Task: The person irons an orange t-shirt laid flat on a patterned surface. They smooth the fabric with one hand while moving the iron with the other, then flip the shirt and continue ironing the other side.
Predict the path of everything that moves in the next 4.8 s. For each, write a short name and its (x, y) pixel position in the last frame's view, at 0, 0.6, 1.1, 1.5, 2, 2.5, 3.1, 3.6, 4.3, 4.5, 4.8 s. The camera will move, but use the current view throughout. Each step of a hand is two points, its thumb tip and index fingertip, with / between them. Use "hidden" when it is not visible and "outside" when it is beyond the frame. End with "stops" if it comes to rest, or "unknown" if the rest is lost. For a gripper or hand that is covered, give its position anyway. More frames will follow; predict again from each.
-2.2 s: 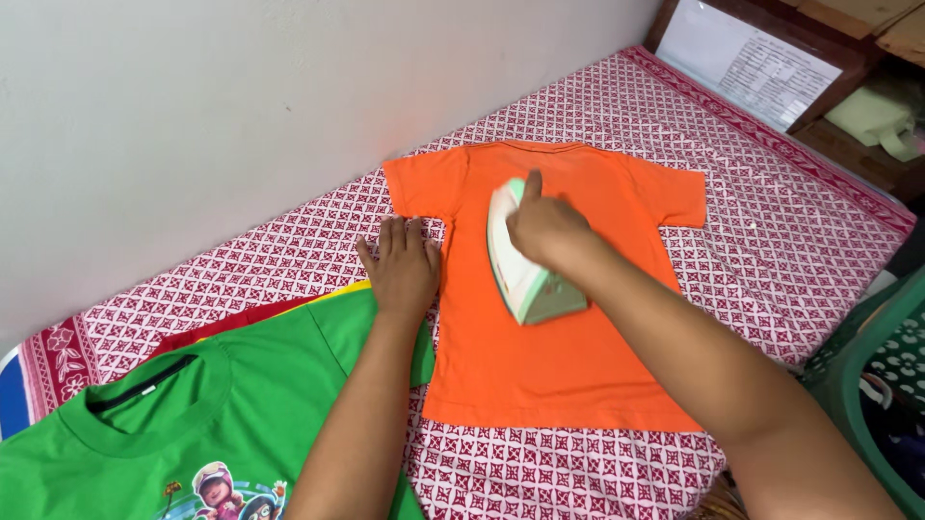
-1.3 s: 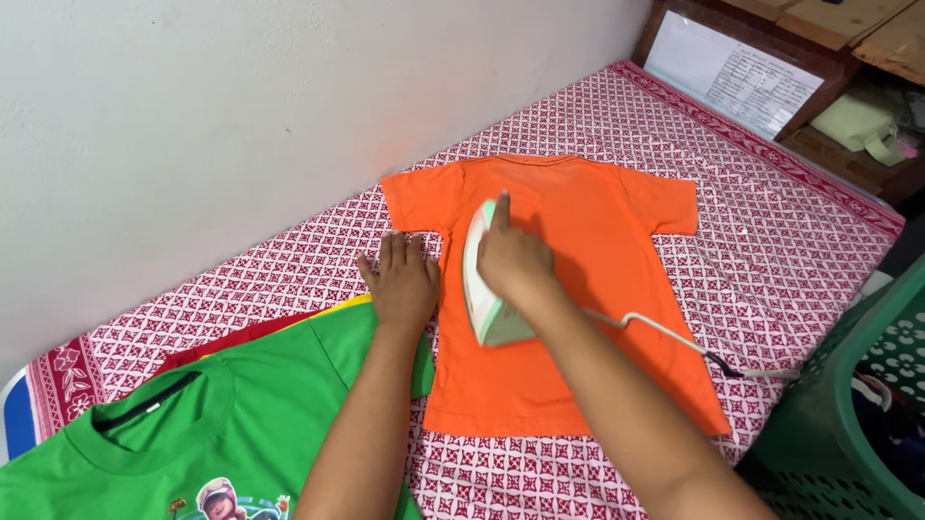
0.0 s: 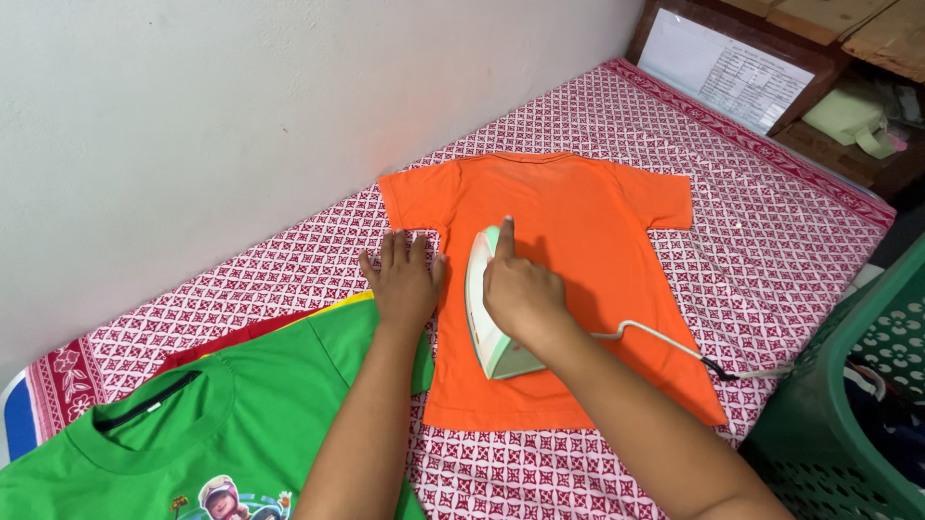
white and green clothes iron: (503, 308) (514, 243) (542, 340) (536, 254) (586, 330) (592, 232) (616, 313) (596, 223) (613, 302) (609, 284) (599, 224)
left hand: (441, 258)/(420, 237) (439, 261)/(419, 240) (441, 260)/(421, 235) (464, 271)/(454, 242) stops
right hand: (492, 271)/(518, 223) (507, 203)/(527, 163) (531, 300)/(556, 251) (529, 208)/(552, 173) (589, 287)/(613, 244) (593, 190)/(615, 158) (622, 269)/(643, 228) (600, 181)/(617, 153) (617, 259)/(640, 222) (614, 241)/(636, 206) (603, 181)/(620, 152)

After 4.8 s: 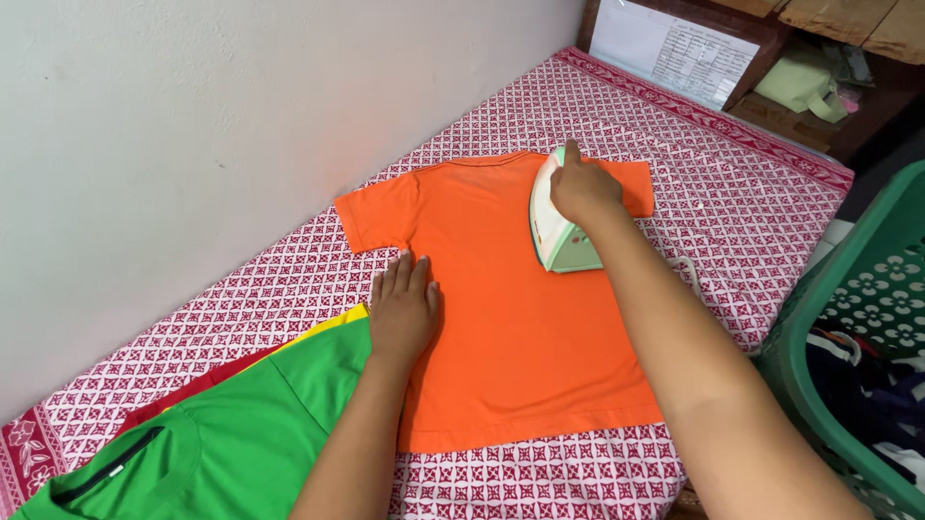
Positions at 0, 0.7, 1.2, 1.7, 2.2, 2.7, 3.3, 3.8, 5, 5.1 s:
white and green clothes iron: (564, 215) (583, 310) (563, 210) (559, 203) (568, 206) (584, 209) (614, 209) (619, 208) (608, 209) (610, 211)
left hand: (432, 285)/(420, 258) (433, 284)/(421, 257) (433, 285)/(421, 257) (433, 285)/(421, 256) (433, 284)/(421, 256) (433, 284)/(421, 257) (434, 285)/(424, 257) (434, 285)/(422, 257) (482, 307)/(482, 271) (482, 309)/(483, 274)
right hand: (562, 172)/(577, 139) (585, 269)/(604, 226) (558, 164)/(577, 134) (558, 159)/(577, 131) (575, 157)/(613, 131) (592, 154)/(621, 133) (616, 159)/(628, 137) (619, 158)/(631, 135) (605, 163)/(620, 140) (604, 164)/(620, 134)

